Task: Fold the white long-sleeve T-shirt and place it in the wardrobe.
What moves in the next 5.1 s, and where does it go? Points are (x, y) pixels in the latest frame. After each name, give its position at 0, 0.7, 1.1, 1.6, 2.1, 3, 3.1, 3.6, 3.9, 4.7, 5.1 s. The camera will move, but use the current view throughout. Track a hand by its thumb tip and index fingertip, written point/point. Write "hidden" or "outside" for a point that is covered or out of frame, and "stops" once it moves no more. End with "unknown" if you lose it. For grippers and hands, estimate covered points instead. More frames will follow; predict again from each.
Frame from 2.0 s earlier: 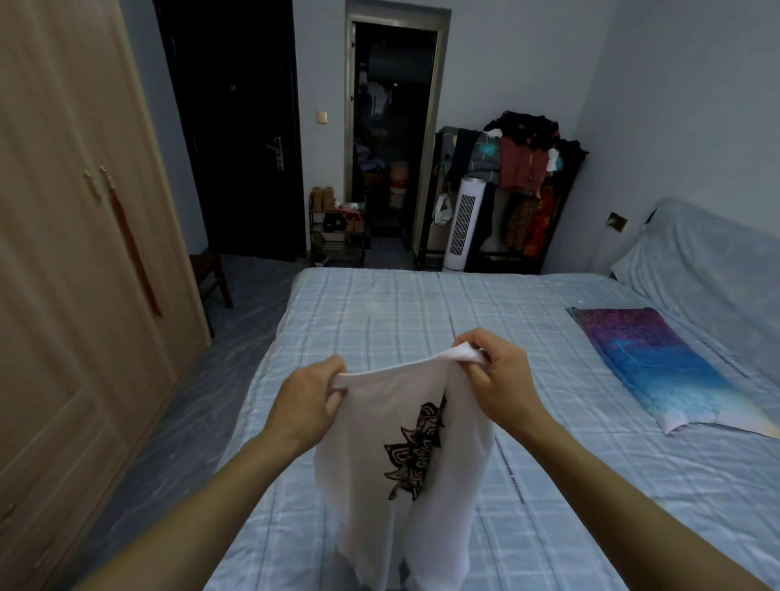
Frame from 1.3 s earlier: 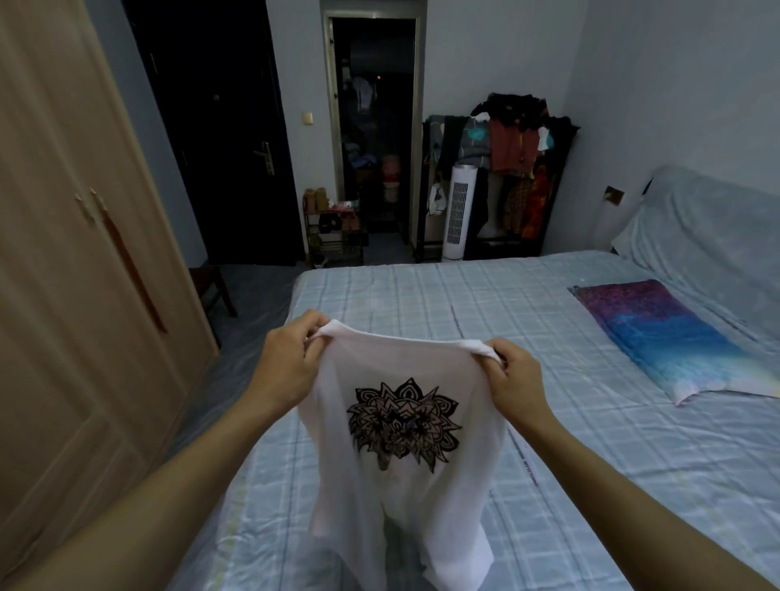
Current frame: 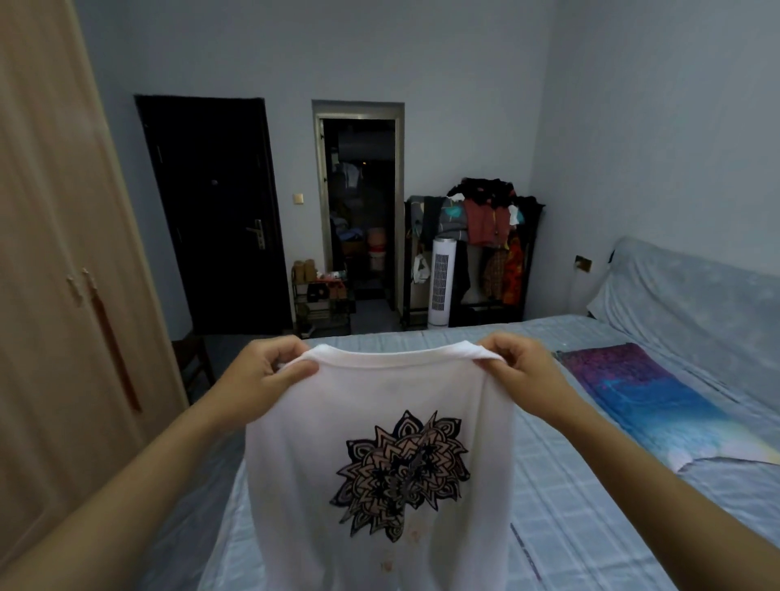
white long-sleeve T-shirt: (384, 475) (381, 498) (380, 513) (383, 522) (378, 526) (366, 537) (366, 537) (358, 540) (358, 542) (351, 556) (350, 556)
left hand: (317, 363)/(316, 373) (382, 364)/(377, 372) (367, 396)/(390, 386) (370, 430)/(365, 382) (381, 425)/(380, 409) (355, 401)/(349, 408) (355, 402)/(349, 409) (343, 405)/(337, 406) (343, 412)/(342, 412) (317, 424)/(318, 423) (338, 410)/(346, 403)
right hand: (477, 356)/(476, 364) (386, 366)/(383, 381) (379, 391)/(379, 393) (391, 391)/(377, 387) (401, 402)/(386, 395) (381, 482)/(397, 453) (380, 480)/(394, 454) (397, 477)/(401, 481) (408, 483)/(406, 485) (420, 485)/(421, 484) (401, 500)/(407, 516)

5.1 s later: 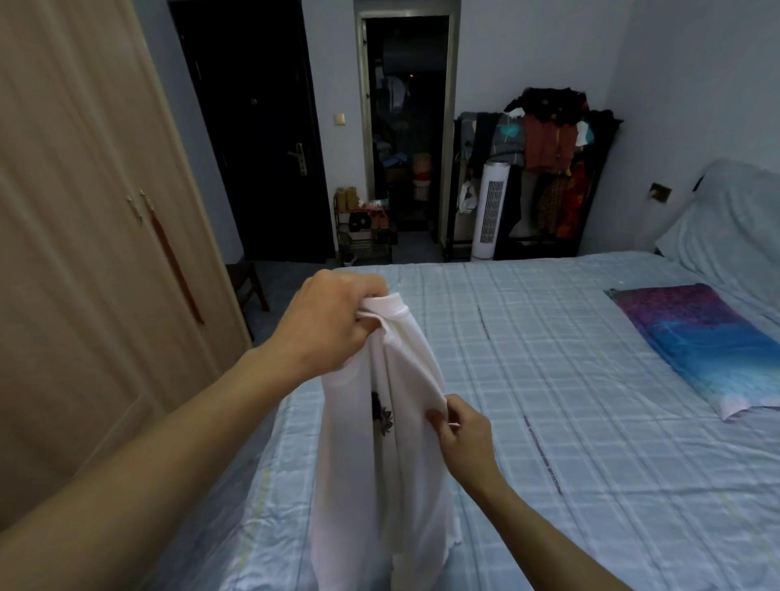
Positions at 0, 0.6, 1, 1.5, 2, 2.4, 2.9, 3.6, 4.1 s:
white long-sleeve T-shirt: (381, 451) (443, 405) (462, 384) (416, 330) (434, 367) (448, 554) outside (433, 584) (433, 584)
left hand: (371, 319)/(379, 313) (367, 272)/(387, 264) (393, 259)/(403, 250) (371, 226)/(378, 224) (372, 341)/(387, 337) outside outside outside/(417, 581) (429, 487)/(421, 465)
right hand: (431, 411)/(437, 424) (547, 304)/(538, 308) (542, 276)/(538, 281) (480, 253)/(481, 257) (495, 348)/(492, 343) outside outside outside/(444, 588) (438, 481)/(447, 458)

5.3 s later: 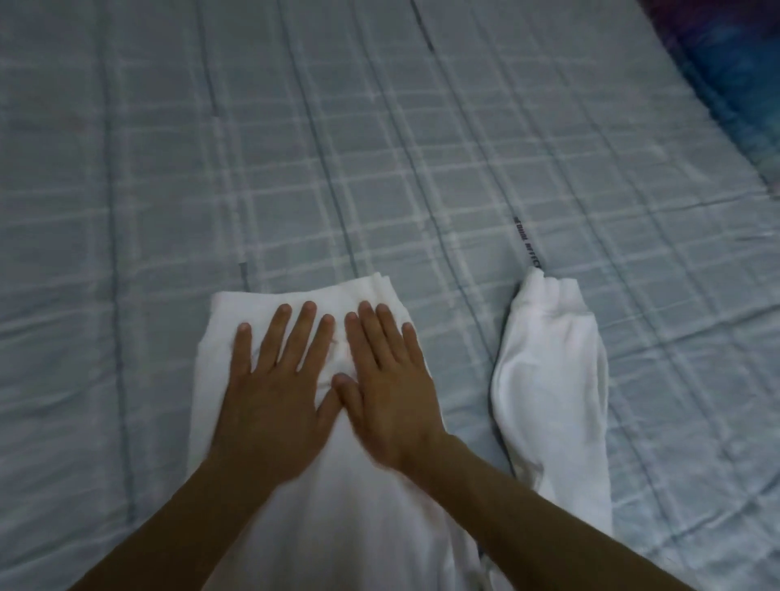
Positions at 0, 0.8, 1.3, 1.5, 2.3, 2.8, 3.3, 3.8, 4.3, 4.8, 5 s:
white long-sleeve T-shirt: (347, 512) (329, 481) (329, 463) (333, 455) (386, 477) (326, 516) (350, 535) stops
left hand: (338, 381)/(322, 323) (578, 396)/(552, 350) (646, 392)/(625, 334) (652, 402)/(630, 348) (734, 342)/(691, 282) (268, 325)/(289, 318) (337, 409)/(325, 347) (380, 532)/(380, 461) outside/(362, 581) outside outside
right hand: (341, 367)/(354, 314) (571, 363)/(590, 327) (673, 349)/(688, 317) (668, 367)/(689, 349) (673, 349)/(669, 300) (276, 384)/(292, 315) (338, 508)/(349, 422) outside/(390, 504) outside outside outside

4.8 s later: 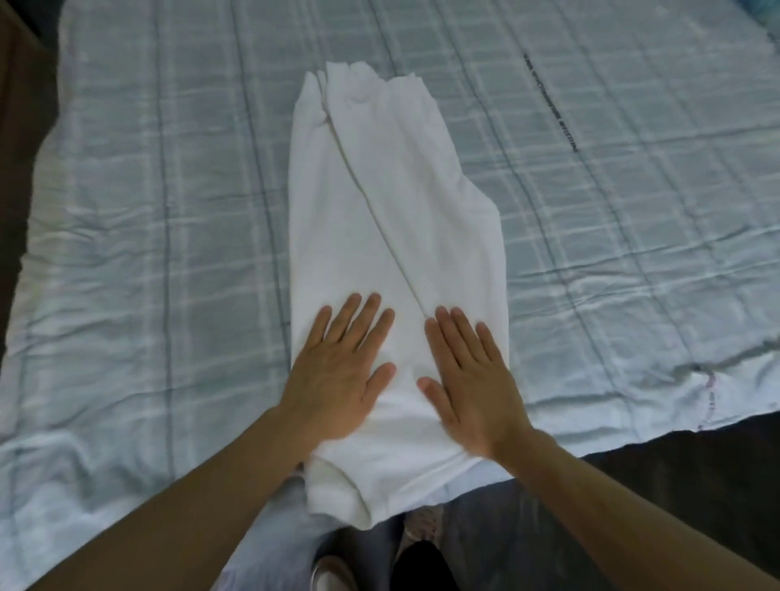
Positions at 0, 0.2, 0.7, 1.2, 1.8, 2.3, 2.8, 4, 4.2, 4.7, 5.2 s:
white long-sleeve T-shirt: (396, 286) (396, 286) (399, 280) (397, 275) (399, 197) (384, 185) (380, 160) (380, 160) (380, 160) (381, 152) (401, 231)
left hand: (389, 360)/(383, 312) (373, 443)/(372, 375) (332, 496)/(359, 427) (327, 455)/(349, 415) (332, 212)/(350, 180) (319, 99)/(295, 88) (358, 127)/(355, 95) (368, 192)/(359, 155) (377, 229)/(366, 191) (332, 227)/(357, 205) (356, 318)/(382, 302)
right hand: (425, 373)/(436, 321) (418, 460)/(441, 376) (450, 453)/(447, 393) (483, 417)/(461, 382) (507, 195)/(491, 190) (432, 97)/(448, 68) (382, 138)/(385, 103) (409, 200)/(412, 163) (425, 238)/(421, 182) (455, 198)/(432, 187) (489, 310)/(455, 284)

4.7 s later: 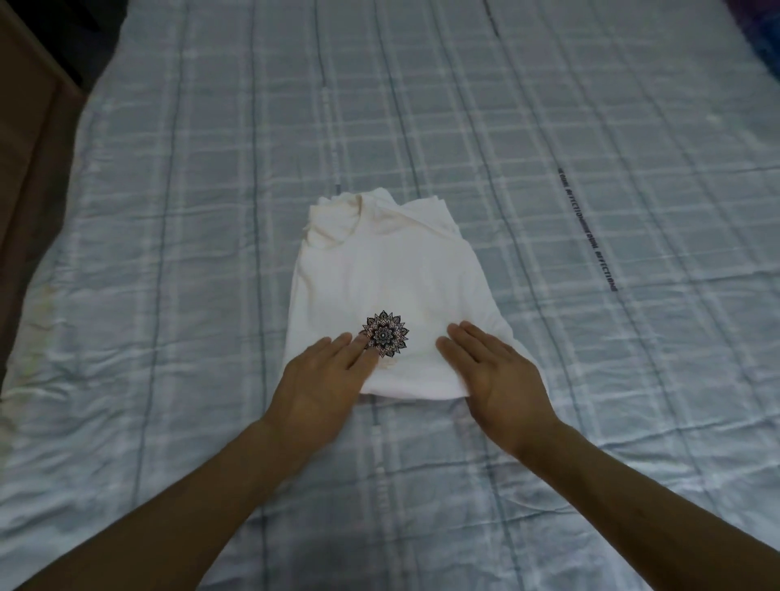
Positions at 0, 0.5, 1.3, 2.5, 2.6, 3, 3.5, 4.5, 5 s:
white long-sleeve T-shirt: (392, 302) (406, 427) (397, 354) (395, 344) (395, 344) (394, 340) (399, 315) hidden hidden
left hand: (332, 386)/(362, 358) (346, 544)/(378, 518) (359, 329)/(363, 305) (387, 356)/(381, 301) (392, 385)/(377, 313) (384, 409)/(399, 316) (348, 357)/(393, 286) unknown
right hand: (473, 368)/(448, 343) (506, 542)/(466, 496) (432, 329)/(426, 305) (416, 337)/(430, 286) (416, 366)/(430, 306) (404, 384)/(418, 310) (450, 377)/(427, 306) unknown

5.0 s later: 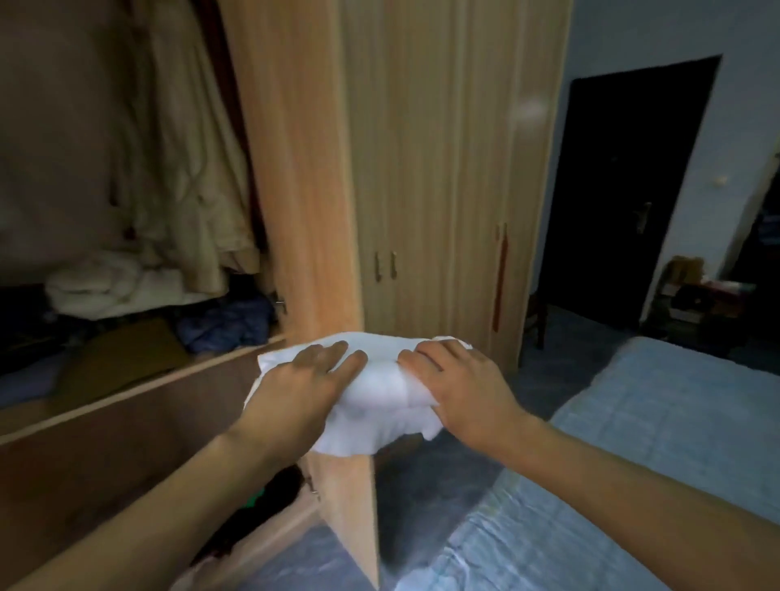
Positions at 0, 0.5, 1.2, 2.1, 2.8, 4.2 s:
white long-sleeve T-shirt: (366, 390) (17, 497) (55, 411) (96, 314) (120, 353) (117, 341)
left hand: (301, 429)/(350, 365) outside outside/(20, 395) (51, 317)/(78, 285) (78, 378)/(106, 359) (122, 345)/(109, 327)
right hand: (437, 444)/(409, 361) (136, 498)/(57, 439) (149, 416)/(94, 372) (142, 305)/(122, 285) (167, 367)/(139, 340) (114, 333)/(125, 319)

